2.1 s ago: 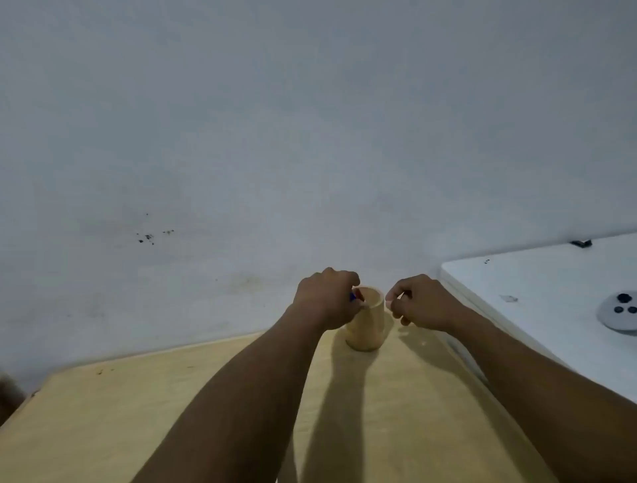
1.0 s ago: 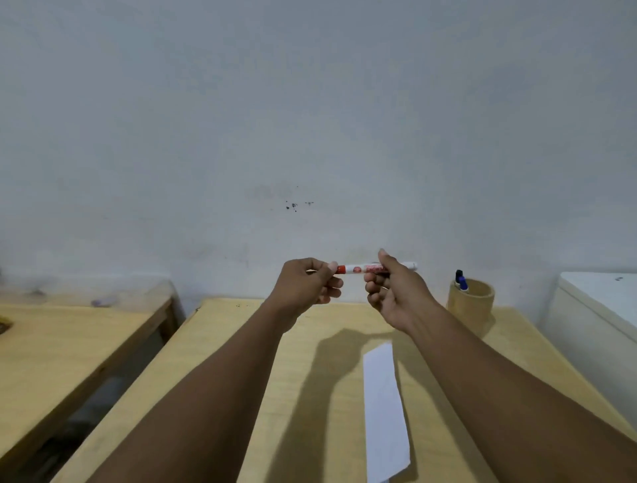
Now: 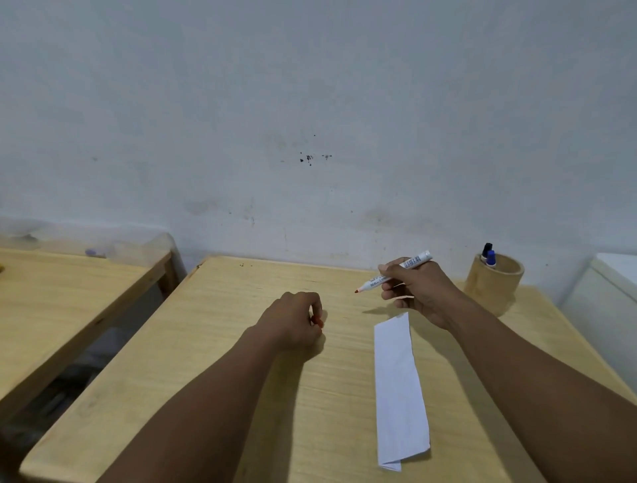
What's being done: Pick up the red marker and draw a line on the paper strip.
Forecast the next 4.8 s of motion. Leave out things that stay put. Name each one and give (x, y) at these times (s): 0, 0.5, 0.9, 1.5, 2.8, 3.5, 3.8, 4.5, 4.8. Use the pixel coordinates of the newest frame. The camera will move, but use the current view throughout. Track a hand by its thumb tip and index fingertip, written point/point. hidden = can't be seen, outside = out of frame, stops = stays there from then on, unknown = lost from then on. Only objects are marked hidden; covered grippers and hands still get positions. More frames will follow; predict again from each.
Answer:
red marker with white barrel: (394, 272) (403, 269) (421, 273) (420, 318) (460, 267) (477, 251) (491, 255) (512, 238) (509, 257)
red marker cap: (317, 322) (319, 322) (320, 323) (320, 323) hidden (417, 241) (442, 249) (473, 253) (485, 255)
left hand: (316, 326)/(320, 322) (331, 324)/(329, 302) (400, 374)/(391, 351) (400, 374)/(391, 351) (341, 315)/(339, 299) (418, 236)/(417, 244) (442, 245)/(438, 252) (491, 211)/(481, 220) (521, 241)/(506, 229)
right hand: (379, 269)/(381, 274) (386, 265)/(388, 271) (401, 272)/(404, 274) (407, 317)/(400, 322) (440, 257)/(438, 264) (461, 241)/(458, 250) (473, 245)/(472, 252) (554, 240)/(544, 268) (543, 264)/(539, 277)

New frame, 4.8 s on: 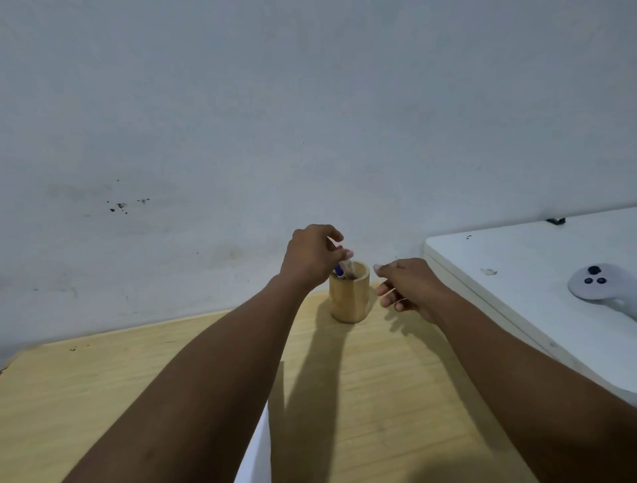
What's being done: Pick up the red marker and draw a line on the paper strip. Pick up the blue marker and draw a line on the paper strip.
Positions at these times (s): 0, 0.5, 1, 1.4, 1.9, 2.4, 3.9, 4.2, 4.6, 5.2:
red marker cap: (326, 272) (347, 268) stops
blue marker with white barrel: (340, 277) (320, 270) (296, 263) (250, 275) (256, 312) (268, 333) (280, 341) (289, 329) (294, 290) (331, 271)
blue marker cap: (338, 270) (304, 262) (260, 253) (130, 324) hidden hidden hidden (179, 393) (199, 363) (282, 273)
left hand: (352, 251)/(341, 241) (333, 265)/(335, 263) (254, 237)/(257, 251) (125, 304)/(130, 327) (187, 382)/(184, 392) (218, 391)/(200, 369) (240, 417)/(220, 375) (176, 406)/(172, 387) (193, 360)/(191, 372) (277, 271)/(281, 276)
right hand: (376, 267)/(379, 278) (365, 284)/(364, 293) (297, 244)/(273, 273) (230, 271)/(221, 273) (223, 323)/(223, 326) (240, 342)/(234, 349) (253, 358)/(249, 367) (260, 338)/(255, 346) (271, 295)/(264, 301) (310, 266)/(304, 274)

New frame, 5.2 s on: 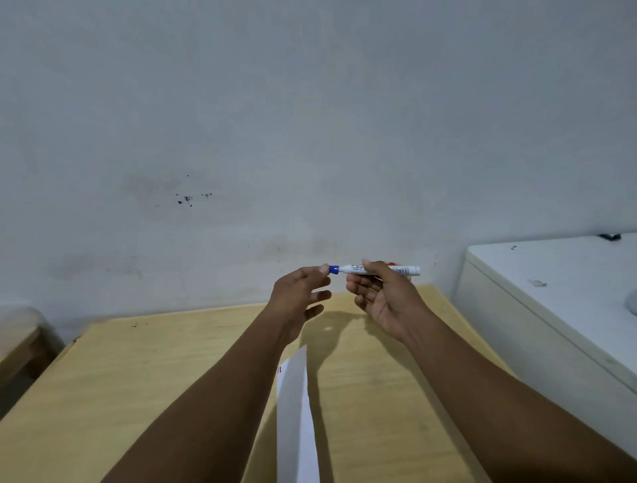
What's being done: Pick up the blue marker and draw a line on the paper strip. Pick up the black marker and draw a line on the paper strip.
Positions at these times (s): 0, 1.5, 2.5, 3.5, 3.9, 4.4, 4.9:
blue marker with white barrel: (378, 270) (390, 258) (400, 276) stops
blue marker cap: (332, 269) (387, 249) (406, 267) stops
black marker with white barrel: (385, 277) (385, 277) (374, 258) (282, 284) (317, 309) (316, 330) (317, 334)
black marker cap: (384, 268) (384, 268) (356, 234) (212, 324) (235, 366) hidden hidden
left hand: (328, 266)/(330, 272) (388, 249)/(386, 251) (359, 236)/(353, 238) (201, 320)/(204, 334) (240, 378)/(242, 379) (285, 407)/(254, 361) (289, 419)/(258, 367)
right hand: (359, 264)/(354, 271) (410, 259)/(399, 286) (376, 252)/(346, 285) (255, 282)/(260, 289) (292, 319)/(286, 326) (291, 328)/(288, 345) (291, 352)/(291, 357)

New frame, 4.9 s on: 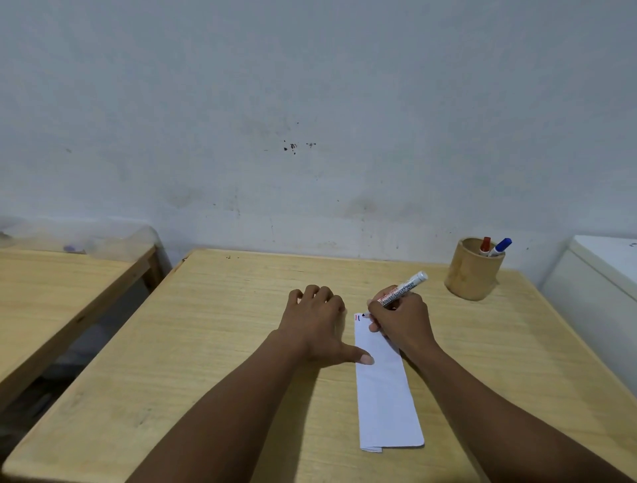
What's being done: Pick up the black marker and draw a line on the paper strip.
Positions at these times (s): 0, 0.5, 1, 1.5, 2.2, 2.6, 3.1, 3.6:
black marker with white barrel: (398, 293) (394, 295) (400, 294) (412, 274) (464, 211) (486, 211) (476, 214) (476, 244)
black marker cap: hidden hidden hidden (324, 311) (404, 212) (437, 211) (448, 197) (472, 231)
left hand: (371, 359)/(339, 311) (373, 358)/(339, 305) (374, 359)/(339, 305) (330, 319)/(325, 306) (400, 212)/(403, 213) (433, 212)/(438, 215) (443, 195)/(446, 197) (471, 226)/(471, 223)
right hand: (374, 303)/(374, 308) (369, 301)/(372, 309) (376, 301)/(377, 308) (386, 272)/(384, 285) (439, 210)/(430, 216) (455, 203)/(447, 213) (507, 197)/(499, 227) (509, 222)/(504, 241)

